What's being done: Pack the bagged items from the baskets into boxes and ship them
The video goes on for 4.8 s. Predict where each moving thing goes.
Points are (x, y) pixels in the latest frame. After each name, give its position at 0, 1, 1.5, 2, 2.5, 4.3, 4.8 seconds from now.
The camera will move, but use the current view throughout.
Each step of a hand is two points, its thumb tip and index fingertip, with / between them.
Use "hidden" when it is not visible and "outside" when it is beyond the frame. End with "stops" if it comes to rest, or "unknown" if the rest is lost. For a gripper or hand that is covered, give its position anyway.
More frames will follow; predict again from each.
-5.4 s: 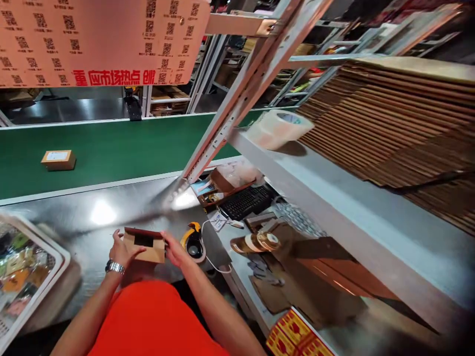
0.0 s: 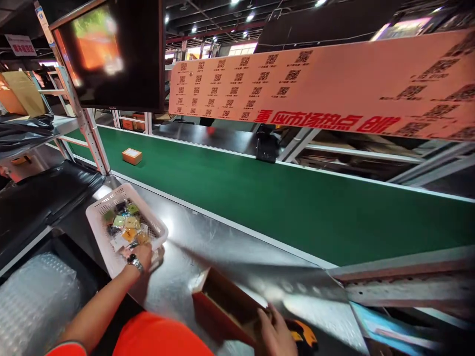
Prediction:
small brown cardboard box: (232, 311) (224, 298) (224, 298) (224, 298) (224, 298) (245, 319) (238, 317)
white plastic basket: (126, 227) (150, 248) stops
bunch of yellow and light green bagged items: (131, 227) (148, 239) (149, 255) (164, 250) (229, 298) hidden hidden
bunch of teal and cream bagged items: hidden hidden (142, 242) (149, 245) (157, 247) (232, 314) (229, 311)
left hand: (150, 252)/(150, 251) (148, 290)/(145, 291) (153, 292)/(151, 288) (143, 255)/(147, 235) (143, 265)/(167, 254) (222, 296)/(231, 299) unknown
right hand: (260, 305)/(260, 303) (153, 272)/(154, 240) (153, 275)/(155, 254) (167, 263)/(165, 245) (229, 318)/(228, 298) (239, 331)/(248, 337) unknown

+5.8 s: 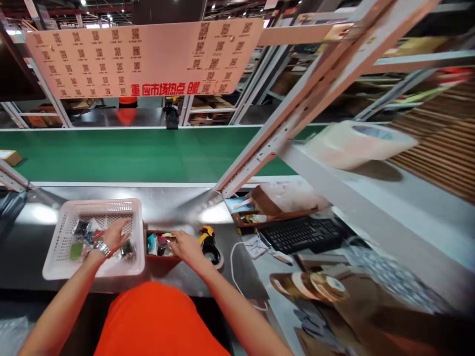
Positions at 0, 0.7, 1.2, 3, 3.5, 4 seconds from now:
bunch of black, red and green bagged items: (85, 237) (91, 235) (95, 242) (86, 228) (78, 244) (163, 236)
dark green item in clear bag: (127, 249) (127, 249) (127, 249) (106, 246) (98, 257) (167, 244)
left hand: (125, 232)/(131, 220) (89, 254)/(92, 230) (89, 242)/(91, 235) (89, 228)/(90, 229) (83, 242)/(78, 244) (158, 244)/(161, 242)
right hand: (170, 243)/(171, 234) (158, 254)/(159, 248) (139, 246)/(133, 244) (112, 255)/(113, 251) (113, 255)/(112, 252) (177, 250)/(171, 235)

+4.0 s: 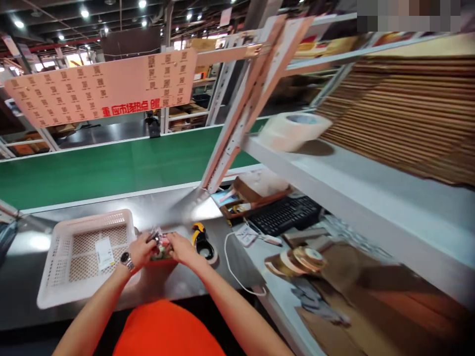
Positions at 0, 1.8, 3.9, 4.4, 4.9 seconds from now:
small brown cardboard box: (162, 252) (161, 254) (156, 259) (154, 261) (152, 261)
white plastic basket: (88, 257) (76, 252) (65, 250) stops
bunch of black, red and green bagged items: (157, 241) (154, 254) (151, 254) hidden hidden
left hand: (152, 251)/(155, 248) (116, 283)/(117, 261) (152, 262)/(143, 254) (149, 252)/(139, 240) (141, 245)/(142, 244)
right hand: (172, 253)/(165, 239) (159, 253)/(160, 255) (161, 254)/(162, 254) (164, 257)/(165, 252) (154, 277)/(151, 253)

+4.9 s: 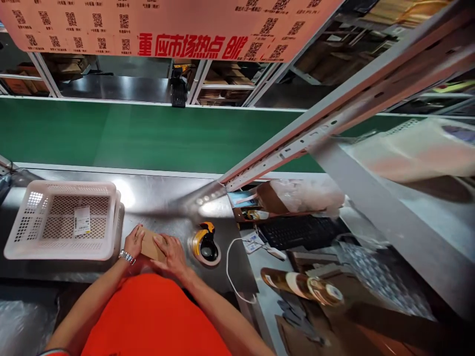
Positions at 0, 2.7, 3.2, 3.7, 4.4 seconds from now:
small brown cardboard box: (153, 247) (156, 250) (160, 251) (165, 255) (163, 239)
yellow tape dispenser: (205, 244) (172, 257) (173, 256) (193, 279) hidden
left hand: (144, 228)/(143, 225) (149, 222)/(145, 227) (148, 241)/(156, 221) (146, 251)/(162, 237) (151, 247)/(158, 224)
right hand: (152, 261)/(152, 237) (169, 270)/(168, 254) (173, 271)/(172, 255) (198, 303)/(191, 280) unknown

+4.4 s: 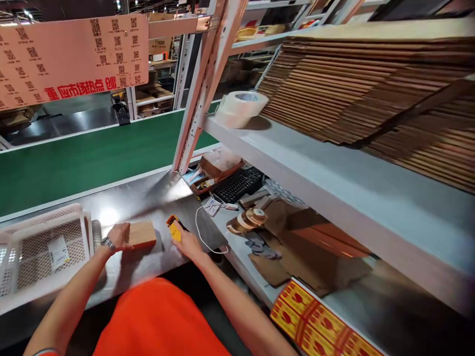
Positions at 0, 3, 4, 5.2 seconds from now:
white shipping label: (59, 252) (85, 232) (155, 256) (295, 354)
left hand: (131, 250)/(133, 227) (85, 242)/(86, 241) (167, 269)/(162, 266) (285, 344)/(258, 328)

